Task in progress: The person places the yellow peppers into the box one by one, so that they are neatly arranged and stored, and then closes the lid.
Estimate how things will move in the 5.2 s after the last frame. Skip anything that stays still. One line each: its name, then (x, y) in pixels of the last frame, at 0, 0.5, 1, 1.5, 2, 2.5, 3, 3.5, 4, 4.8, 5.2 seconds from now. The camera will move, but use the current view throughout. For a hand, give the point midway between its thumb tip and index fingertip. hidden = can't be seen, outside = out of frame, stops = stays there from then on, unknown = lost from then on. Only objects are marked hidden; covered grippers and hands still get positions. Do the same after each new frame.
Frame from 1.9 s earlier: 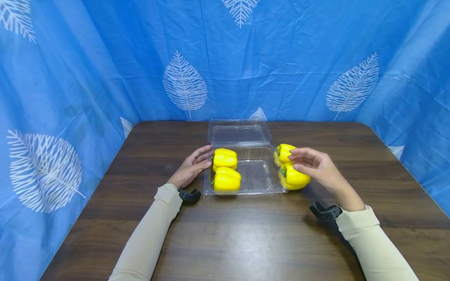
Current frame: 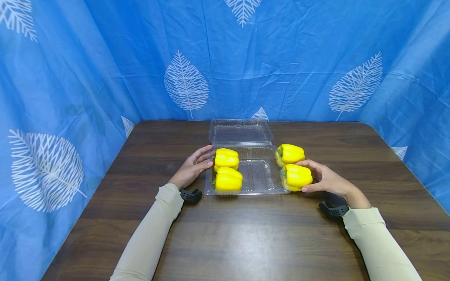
yellow bell pepper: (297, 177) (300, 176) (303, 172) (302, 169) (298, 169) (291, 170) (287, 170) (282, 171) (277, 171) (266, 174) (262, 176)
right hand: (300, 178) (304, 176) (308, 173) (307, 170) (303, 170) (296, 170) (290, 170) (287, 170) (282, 171) (271, 173) (266, 176)

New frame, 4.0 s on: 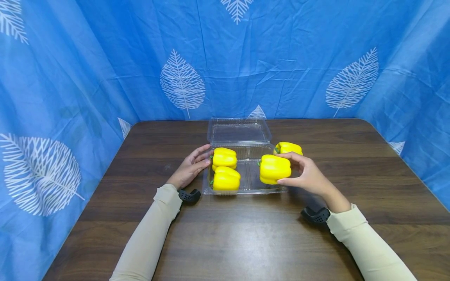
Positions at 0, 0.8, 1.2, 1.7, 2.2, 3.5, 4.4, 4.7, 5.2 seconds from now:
yellow bell pepper: (275, 169) (264, 172) (260, 175) (258, 177) (259, 177) (263, 178) stops
right hand: (280, 168) (269, 172) (264, 174) (262, 176) (262, 176) (271, 171) (289, 150) (293, 146) (293, 142)

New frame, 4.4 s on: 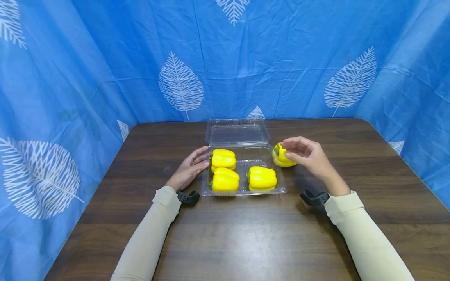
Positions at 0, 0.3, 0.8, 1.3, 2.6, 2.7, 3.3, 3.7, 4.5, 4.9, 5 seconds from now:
yellow bell pepper: (285, 155) (285, 155) (285, 155) (287, 154) (289, 152) (290, 151) (291, 145) (291, 143) (287, 143) (283, 143) (282, 144)
right hand: (288, 150) (291, 146) (291, 143) (290, 147) (290, 149) (291, 147) (293, 142) (293, 139) (288, 139) (284, 140) (283, 141)

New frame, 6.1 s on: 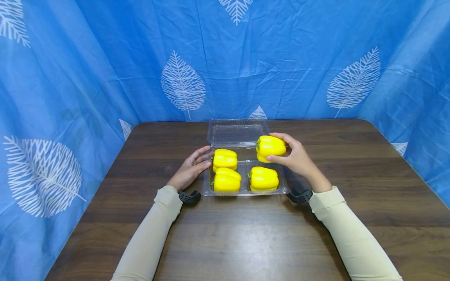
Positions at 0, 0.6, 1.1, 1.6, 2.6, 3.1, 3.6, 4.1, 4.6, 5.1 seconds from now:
yellow bell pepper: (271, 148) (266, 150) (263, 153) (261, 155) (259, 158) stops
right hand: (271, 146) (266, 147) (261, 151) (260, 152) (260, 155) (269, 146) (278, 142) (276, 144) stops

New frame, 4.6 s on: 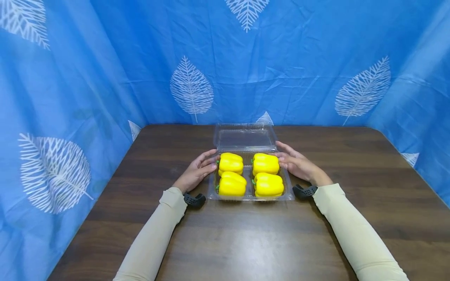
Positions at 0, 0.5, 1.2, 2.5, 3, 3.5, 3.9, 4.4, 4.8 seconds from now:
clear plastic clamshell box: (248, 162) (248, 160) (249, 152) (249, 168) (249, 169) (250, 171) stops
left hand: (217, 158) (218, 159) (213, 155) (214, 155) (211, 153) (212, 162) (213, 173) (214, 185) (213, 186)
right hand: (280, 149) (280, 150) (282, 150) (287, 151) (289, 153) (288, 159) (291, 169) (292, 182) (291, 190)

